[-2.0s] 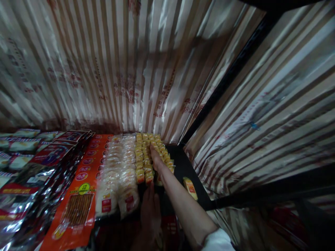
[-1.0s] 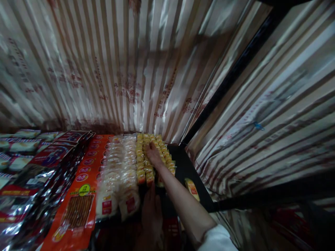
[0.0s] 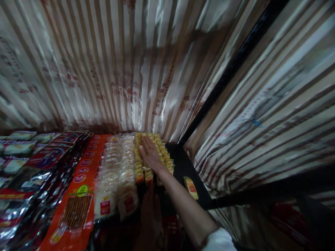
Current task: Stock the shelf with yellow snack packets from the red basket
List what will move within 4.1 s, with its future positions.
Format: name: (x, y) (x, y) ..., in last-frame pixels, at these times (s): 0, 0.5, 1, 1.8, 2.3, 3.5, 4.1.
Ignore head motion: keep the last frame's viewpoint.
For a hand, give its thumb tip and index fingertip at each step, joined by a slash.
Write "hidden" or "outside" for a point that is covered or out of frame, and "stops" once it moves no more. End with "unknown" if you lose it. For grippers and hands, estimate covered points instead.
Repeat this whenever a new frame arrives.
yellow snack packet with red label: hidden (167, 181) (178, 183) stops
right hand: (141, 147)/(142, 139) (166, 195)/(162, 186) (168, 195)/(164, 183) (158, 182)/(163, 171) (158, 178)/(160, 168) unknown

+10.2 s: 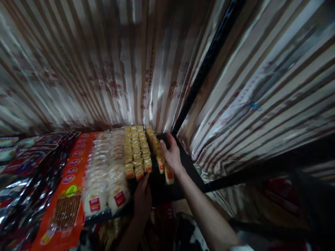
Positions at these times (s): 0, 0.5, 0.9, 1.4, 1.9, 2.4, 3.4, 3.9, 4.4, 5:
yellow snack packet with red label: (161, 165) (161, 165) (164, 161) (167, 164) (167, 164) (167, 164) (173, 172) (178, 176) stops
right hand: (161, 142)/(166, 133) (165, 168)/(170, 157) (160, 162)/(167, 150) (149, 161)/(152, 152) (146, 155)/(148, 149) (152, 156)/(151, 149) (167, 166)/(169, 155) unknown

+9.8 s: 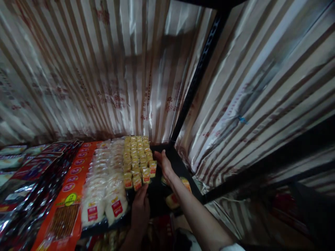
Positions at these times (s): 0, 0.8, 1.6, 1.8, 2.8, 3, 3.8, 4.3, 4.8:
yellow snack packet with red label: (172, 201) (172, 201) (172, 201) (172, 201) (175, 209) (173, 211) (164, 200) (163, 179) (155, 174)
left hand: (144, 197)/(148, 185) (144, 196)/(148, 185) (144, 197)/(148, 186) (144, 198)/(149, 186) (153, 210)/(156, 193) (163, 217)/(163, 196) (158, 208)/(156, 192) (155, 204)/(157, 187) (148, 199)/(153, 185)
right hand: (164, 150)/(154, 152) (163, 154)/(154, 159) (152, 169)/(152, 165) (152, 169)/(152, 165) (178, 208)/(175, 193) (176, 211)/(170, 197) (160, 196)/(159, 192) (164, 181)/(163, 174) (155, 177)/(154, 168)

